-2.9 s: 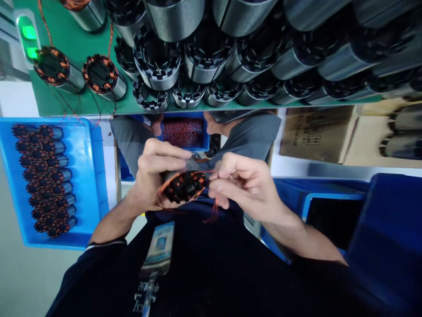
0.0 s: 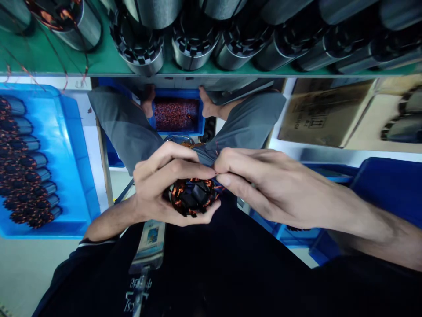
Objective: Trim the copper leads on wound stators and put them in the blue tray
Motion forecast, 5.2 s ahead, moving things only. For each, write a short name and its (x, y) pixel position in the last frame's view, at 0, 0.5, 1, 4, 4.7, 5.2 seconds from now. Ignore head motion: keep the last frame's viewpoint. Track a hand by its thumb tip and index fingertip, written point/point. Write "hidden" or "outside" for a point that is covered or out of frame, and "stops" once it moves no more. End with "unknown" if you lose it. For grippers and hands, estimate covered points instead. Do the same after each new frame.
copper-wound stator: (192, 195) (212, 175) (206, 186) hidden outside outside
right hand: (214, 182)/(221, 192) (219, 175)/(235, 183) (285, 188)/(259, 174) unknown

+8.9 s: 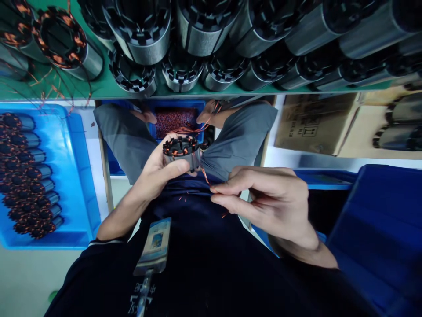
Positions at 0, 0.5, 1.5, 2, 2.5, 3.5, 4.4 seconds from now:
copper-wound stator: (182, 152) (192, 189) (180, 187) (195, 195) (195, 207) (209, 197) (202, 182)
left hand: (187, 167)/(190, 143) (213, 211)/(208, 166) (208, 192)/(192, 168) (223, 205)/(209, 183) (218, 208)/(208, 190) (226, 214)/(226, 206) (209, 193)/(221, 189)
right hand: (203, 205)/(211, 198) (215, 170)/(216, 174) (221, 171)/(217, 178) (212, 193)/(187, 160) (210, 199)/(223, 202) (234, 201)/(256, 211) (242, 218)/(239, 205)

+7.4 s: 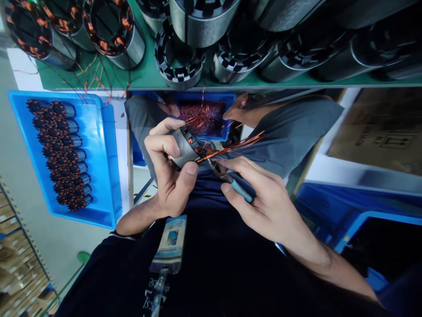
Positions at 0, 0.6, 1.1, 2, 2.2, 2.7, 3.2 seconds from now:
copper-wound stator: (184, 146) (187, 148) (182, 127) (197, 155) (199, 156) (197, 144) (198, 149)
cutting pliers with light blue handles: (231, 180) (224, 167) (201, 136) (239, 173) (237, 175) (224, 151) (234, 164)
left hand: (192, 162)/(197, 160) (192, 160)/(187, 154) (187, 126)/(182, 123) (193, 161)/(206, 137) (199, 168)/(207, 138) (204, 141)/(197, 133) (196, 147)/(194, 135)
right hand: (221, 184)/(206, 167) (207, 172)/(200, 160) (194, 126)/(195, 139) (224, 175)/(209, 151) (230, 177)/(211, 152) (212, 154)/(205, 146) (231, 167)/(213, 138)

